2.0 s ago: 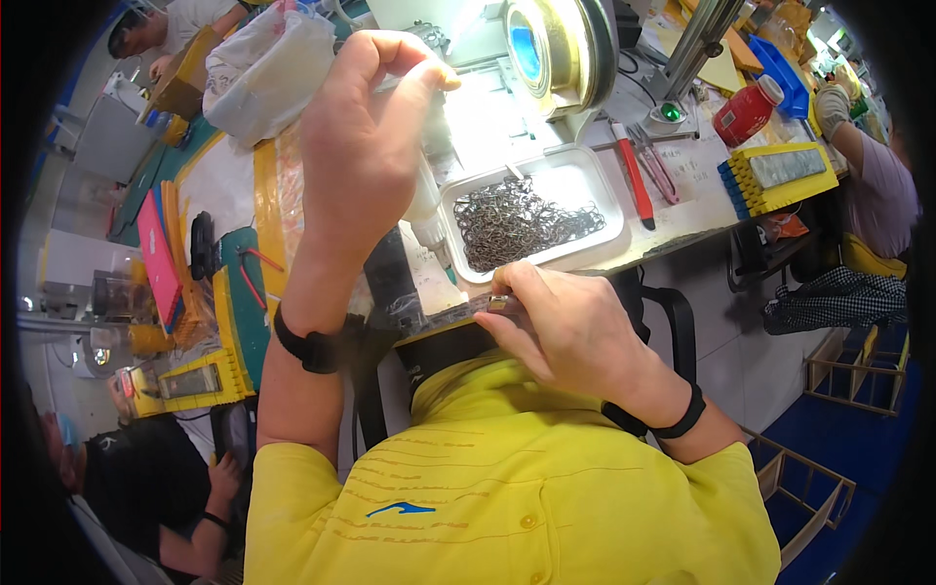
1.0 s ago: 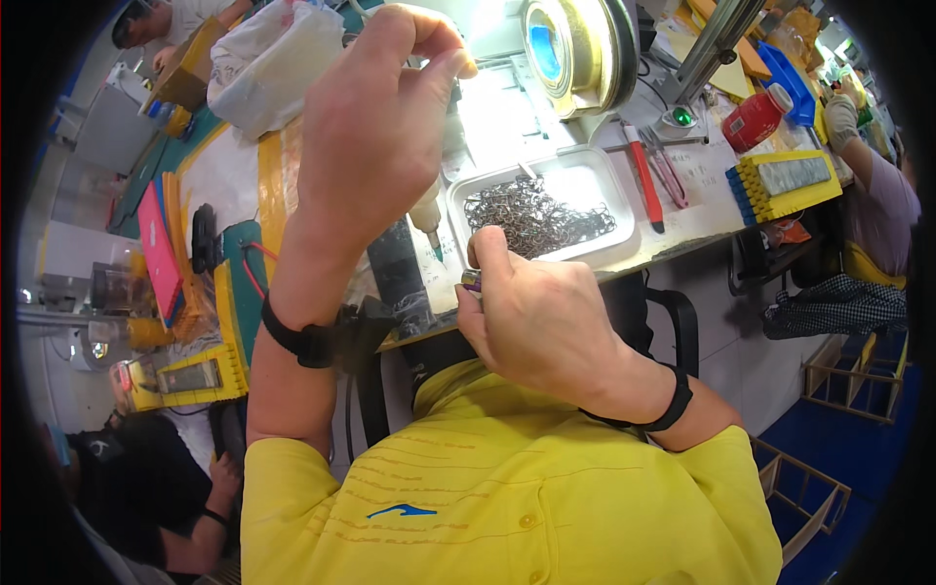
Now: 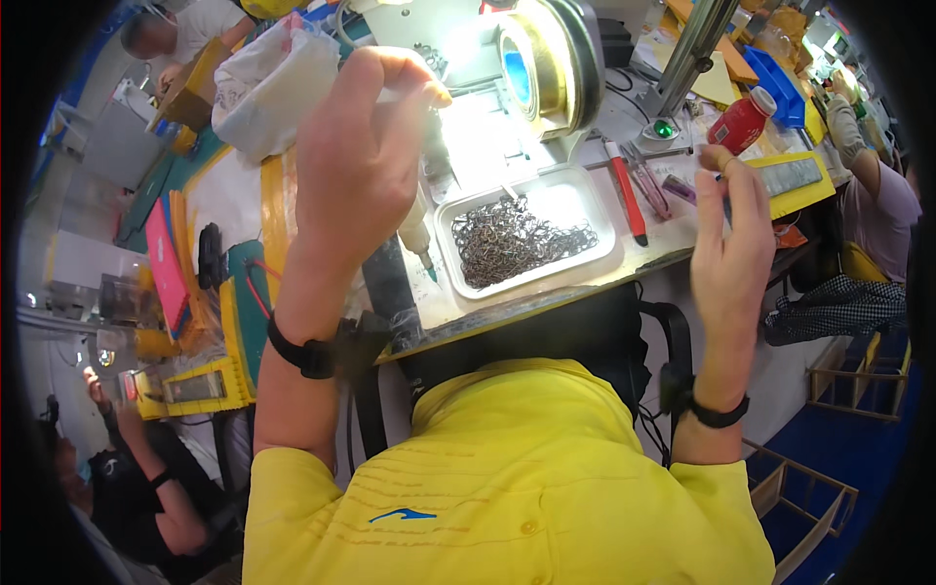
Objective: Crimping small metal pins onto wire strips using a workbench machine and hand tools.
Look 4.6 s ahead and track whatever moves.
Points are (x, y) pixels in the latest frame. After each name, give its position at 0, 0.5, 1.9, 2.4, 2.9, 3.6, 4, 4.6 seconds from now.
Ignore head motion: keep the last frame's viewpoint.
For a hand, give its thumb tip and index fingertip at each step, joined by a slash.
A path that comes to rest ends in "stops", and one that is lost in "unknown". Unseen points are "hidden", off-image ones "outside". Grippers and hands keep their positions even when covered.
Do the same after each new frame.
small white glue bottle: (415, 230) (472, 199) (860, 118) (809, 81) (821, 94) (776, 92) stops
red utility knife: (627, 196) (627, 196) (627, 196) (627, 196) (627, 196) (627, 196) (627, 196) (658, 232)
left hand: (422, 95)/(419, 87) (423, 112)/(420, 107) (394, 138)/(400, 132) (379, 139)/(384, 133) (402, 135)/(406, 133) (401, 146)/(404, 139) (413, 144)/(418, 133) (425, 138)/(426, 133)
right hand: (694, 182)/(696, 158) (467, 259)/(478, 221) (874, 133)/(851, 117) (799, 79)/(797, 82) (817, 86)/(813, 91) (845, 134)/(843, 130) (740, 205)/(741, 196) (662, 185)/(647, 162)

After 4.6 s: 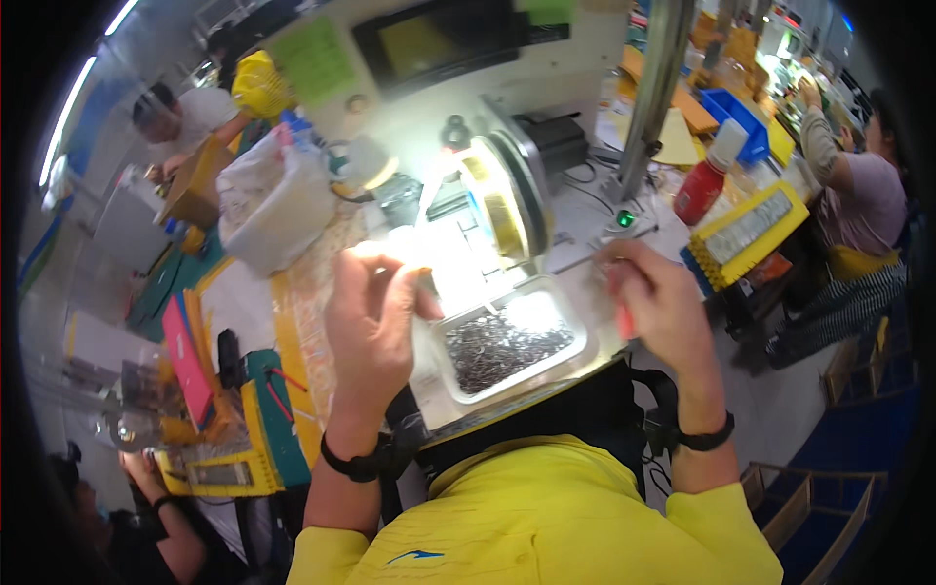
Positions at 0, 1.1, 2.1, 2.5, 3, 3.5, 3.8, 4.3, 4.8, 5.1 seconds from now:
red utility knife: (624, 314) (549, 286) (596, 306) stops
left hand: (405, 272)/(405, 267) (420, 287)/(418, 273) (410, 282)/(408, 273) (421, 292)/(413, 280) (426, 289)/(416, 283) (431, 278)/(430, 275) (427, 251)/(420, 226) (432, 245)/(436, 234) (325, 284)/(340, 270) (318, 273)/(333, 262)
right hand: (622, 271)/(608, 251) (470, 289)/(467, 269) (583, 284)/(573, 253) (462, 301)/(446, 276) (465, 286)/(466, 256) (580, 221)/(571, 201) (516, 218)/(493, 199) (702, 154)/(706, 141) (843, 289)/(843, 285) (758, 268)/(759, 270)

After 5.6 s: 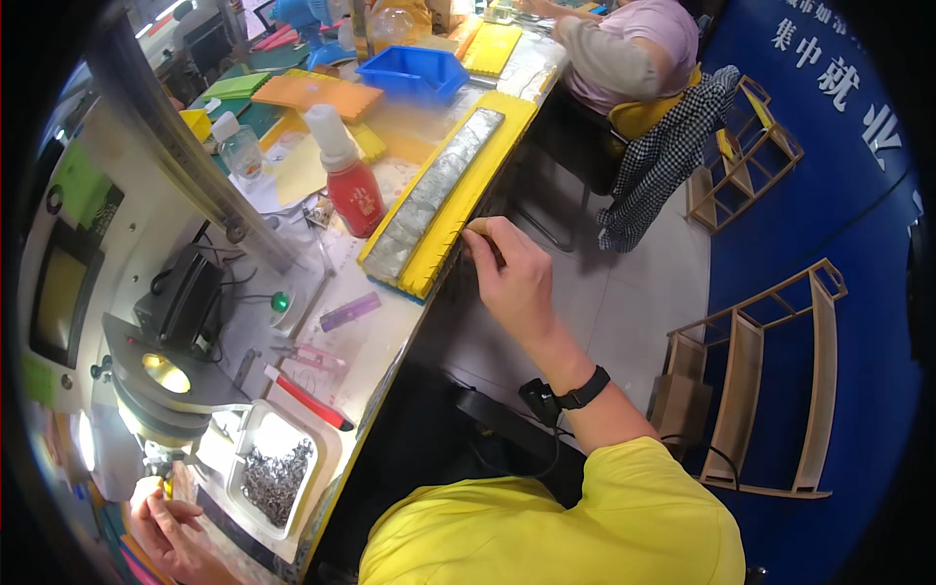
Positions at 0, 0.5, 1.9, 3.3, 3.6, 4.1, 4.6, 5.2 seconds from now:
left hand: (149, 503)/(151, 485) (170, 542)/(167, 530) (241, 524)/(239, 522) (194, 473)/(188, 466) (209, 464)/(201, 458) (188, 472)/(186, 470) (224, 504)/(222, 496) (266, 502)/(272, 493)
right hand: (470, 235)/(478, 233) (611, 300)/(622, 268) (253, 519)/(232, 516) (162, 443)/(164, 440) (181, 454)/(163, 439) (163, 437)/(168, 434) (197, 412)/(187, 386) (167, 108)/(186, 108)

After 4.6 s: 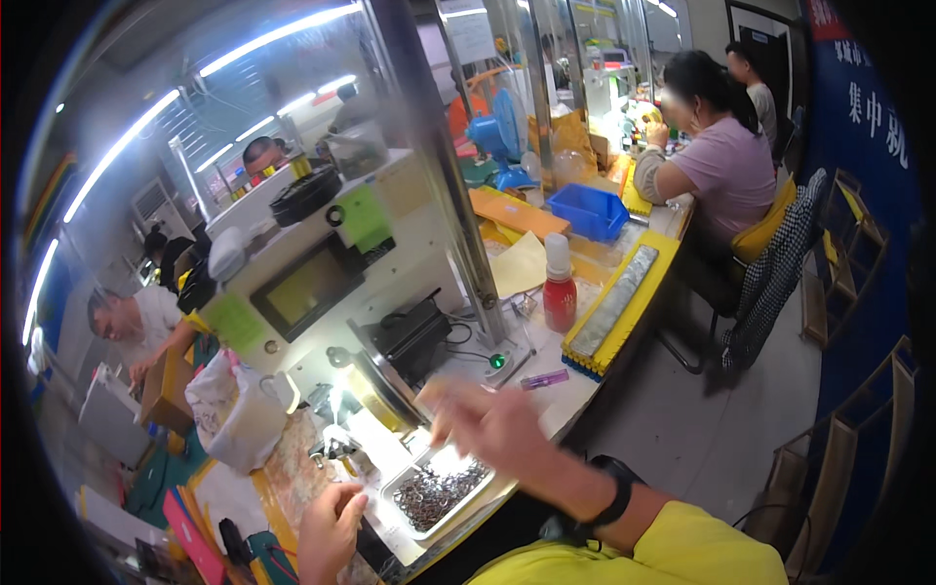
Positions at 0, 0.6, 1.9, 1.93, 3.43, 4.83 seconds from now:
left hand: (362, 497)/(360, 493) (429, 496)/(432, 494) (374, 445)/(381, 439) (376, 436)/(379, 425) (326, 466)/(332, 470) (304, 436)/(316, 424)
right hand: (435, 401)/(427, 383) (471, 201)/(473, 204) (434, 350)/(439, 345) (420, 346)/(425, 341) (503, 297)/(507, 290) (450, 500)/(439, 502)

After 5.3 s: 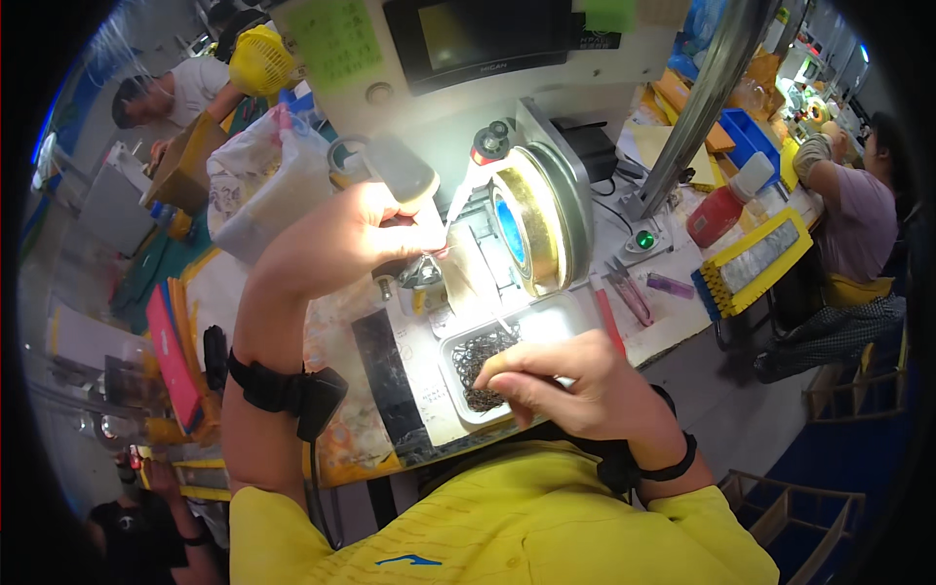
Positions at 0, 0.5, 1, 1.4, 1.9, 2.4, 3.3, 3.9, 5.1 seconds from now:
left hand: (432, 244)/(423, 249) (403, 266)/(395, 270) (430, 322)/(434, 318) (373, 254)/(374, 247) (435, 239)/(436, 229) (411, 228)/(404, 227) (428, 247)/(440, 239) (419, 239)/(406, 229) (423, 308)/(432, 300)
right hand: (498, 385)/(489, 383) (485, 144)/(483, 123) (470, 329)/(451, 336) (474, 277)/(464, 290) (474, 253)/(460, 260) (454, 310)/(437, 290) (453, 261)/(439, 259) (503, 323)/(497, 317) (628, 296)/(622, 261)

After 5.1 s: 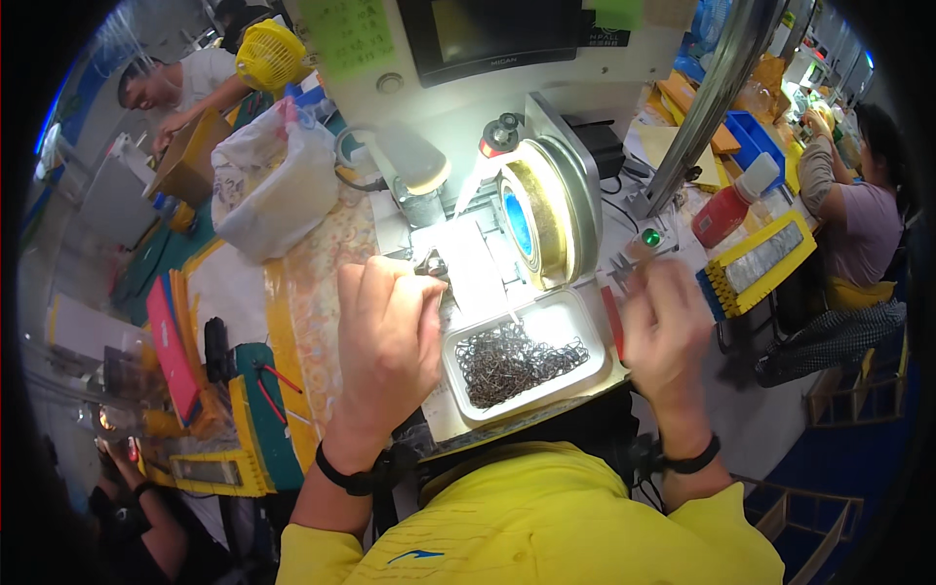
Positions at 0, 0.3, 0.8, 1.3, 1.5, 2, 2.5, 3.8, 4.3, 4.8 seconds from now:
left hand: (429, 296)/(438, 288) (427, 297)/(435, 289) (419, 301)/(428, 293) (383, 260)/(386, 254) (385, 267)/(390, 253) (364, 247)/(372, 229) (543, 162)/(556, 146) (540, 219)/(551, 211) (465, 231)/(475, 220) (374, 276)/(381, 266)
right hand: (633, 289)/(627, 254) (708, 283)/(695, 256) (690, 291)/(679, 282) (688, 291)/(680, 275) (631, 312)/(638, 292) (613, 290)/(622, 275) (602, 273)/(626, 266) (625, 273)/(633, 279) (628, 281)/(636, 278) (625, 302)/(639, 284)

